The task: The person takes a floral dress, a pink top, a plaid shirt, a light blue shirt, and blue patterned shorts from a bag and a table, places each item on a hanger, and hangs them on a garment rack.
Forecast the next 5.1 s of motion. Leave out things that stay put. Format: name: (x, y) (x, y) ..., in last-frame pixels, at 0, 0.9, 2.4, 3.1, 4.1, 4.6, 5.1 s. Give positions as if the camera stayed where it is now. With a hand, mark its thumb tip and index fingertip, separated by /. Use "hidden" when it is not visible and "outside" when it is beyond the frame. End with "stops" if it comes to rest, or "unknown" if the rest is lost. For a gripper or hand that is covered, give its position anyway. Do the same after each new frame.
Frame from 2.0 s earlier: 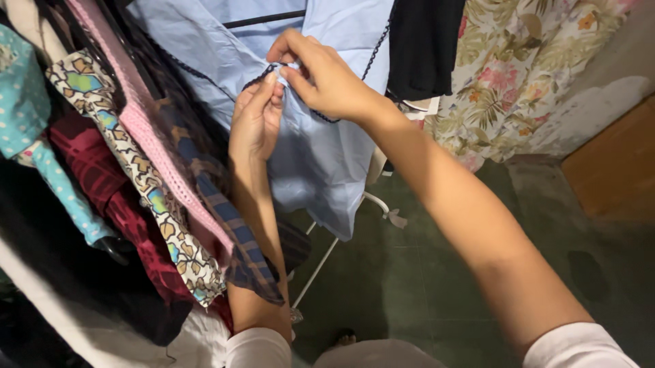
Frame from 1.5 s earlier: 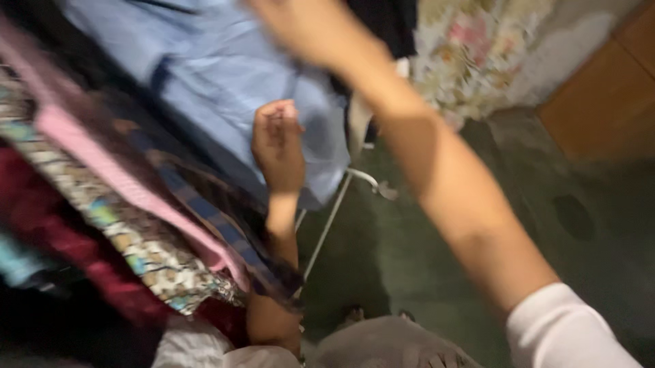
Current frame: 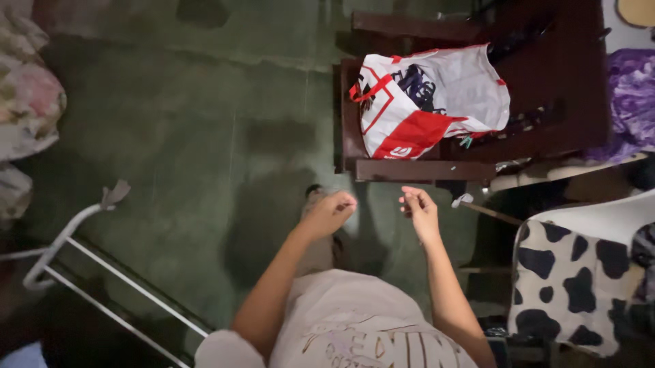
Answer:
black plastic hanger: hidden hidden (452, 96) (509, 53) outside outside outside
red and white tote bag: (430, 102) (450, 48) (465, 9) (545, 173) stops
left hand: (356, 205)/(355, 205) (411, 123)/(411, 113) (420, 131)/(398, 108) (458, 107)/(458, 97) outside (642, 63)/(650, 56) (621, 60)/(612, 20)
right hand: (410, 194)/(404, 190) (451, 113)/(451, 112) (473, 64)/(469, 77) (519, 72)/(564, 38) outside outside outside

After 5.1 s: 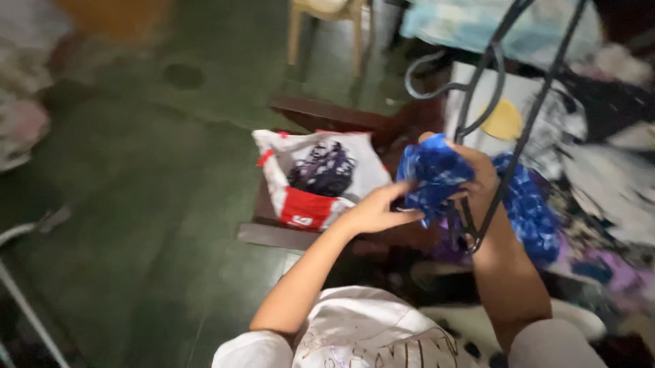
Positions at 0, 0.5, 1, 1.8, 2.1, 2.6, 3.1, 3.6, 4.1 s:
black plastic hanger: (501, 102) (287, 138) (278, 107) (176, 150) (184, 152) (227, 130) (209, 151) (267, 105) (267, 98)
blue plaid strappy top: (455, 184) (241, 230) (99, 268) (163, 280) (167, 282) (151, 267) (166, 262) (132, 232) (134, 240)
left hand: (418, 217)/(419, 183) (262, 241)/(225, 183) (121, 222)/(149, 207) (160, 222)/(189, 217) (171, 228)/(200, 227) (164, 231)/(180, 228) (159, 227)/(179, 225) (68, 233)/(88, 226) (87, 225)/(96, 219)
right hand: (448, 154)/(437, 146) (259, 157)/(242, 165) (243, 165)/(236, 158) (199, 230)/(177, 202) (207, 219)/(202, 216) (206, 197)/(205, 193) (198, 209)/(207, 209) (237, 131)/(237, 134) (236, 125)/(231, 134)

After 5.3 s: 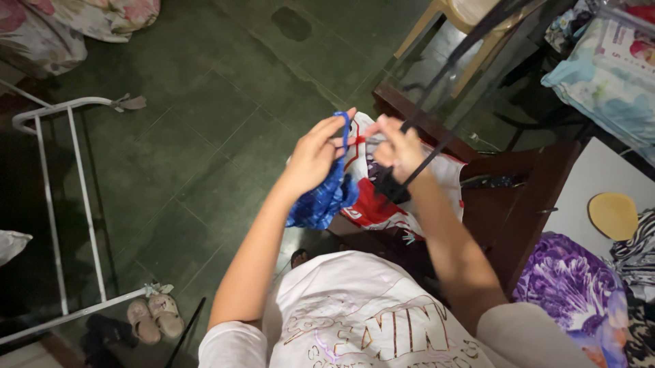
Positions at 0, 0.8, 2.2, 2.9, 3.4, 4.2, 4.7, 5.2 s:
black plastic hanger: (461, 77) (502, 92) (525, 85) (471, 77) (335, 76) (437, 79) (419, 92) (405, 75)
blue plaid strappy top: (323, 194) (352, 179) (339, 165) (340, 196) (310, 195) (336, 188) (344, 182) (317, 170)
left hand: (331, 144)/(352, 116) (328, 152)/(329, 142) (300, 123)/(310, 135) (366, 136)/(370, 143) (336, 89)/(344, 113) (324, 161)/(309, 111) (293, 82)/(297, 97) (249, 80)/(259, 94)
right hand: (385, 118)/(377, 131) (418, 106)/(397, 107) (443, 97)/(429, 95) (407, 120)/(391, 106) (322, 163)/(331, 142) (383, 101)/(371, 109) (386, 135)/(382, 127) (390, 128)/(393, 122)

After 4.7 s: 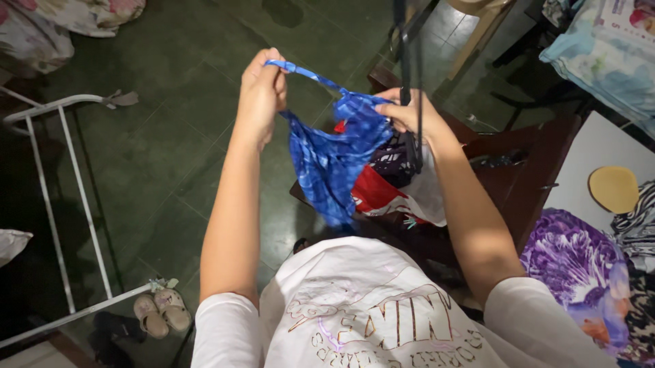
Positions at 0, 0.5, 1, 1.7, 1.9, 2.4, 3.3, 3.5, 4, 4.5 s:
black plastic hanger: (409, 61) (396, 47) (420, 45) (362, 111) (362, 100) (365, 93) (352, 101) (334, 112) (319, 131) (304, 92)
blue plaid strappy top: (336, 158) (308, 149) (310, 149) (324, 153) (326, 152) (330, 151) (327, 157) (330, 165) (316, 172) (320, 150)
left hand: (276, 54)/(281, 70) (229, 53)/(240, 67) (167, 47)/(183, 61) (233, 84)/(247, 59) (254, 72)/(259, 48) (298, 78)/(296, 61) (278, 99)/(250, 50) (334, 119)/(317, 87) (303, 123)/(275, 122) (262, 100)/(231, 116)
right hand: (377, 109)/(373, 101) (383, 104)/(386, 97) (408, 99)/(410, 97) (411, 119)/(408, 111) (418, 111)/(415, 101) (414, 103)/(407, 86) (423, 103)/(416, 83) (393, 119)/(382, 101) (403, 101)/(387, 100) (408, 84)/(405, 54)

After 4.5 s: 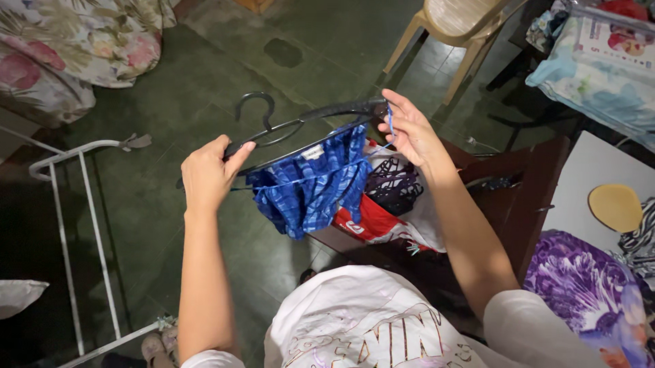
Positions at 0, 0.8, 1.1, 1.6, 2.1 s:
black plastic hanger: (292, 133) (281, 136) (271, 145) (203, 160) (133, 184)
blue plaid strappy top: (309, 186) (301, 186) (289, 189) (234, 211) (199, 243)
left hand: (251, 143)/(223, 159) (243, 149)/(215, 164) (240, 158)/(210, 174) (172, 176)/(141, 198) (86, 198)/(58, 219)
right hand: (392, 121)/(388, 93) (382, 120)/(373, 95) (357, 128)/(344, 109) (310, 125)/(299, 82) (222, 137)/(216, 129)

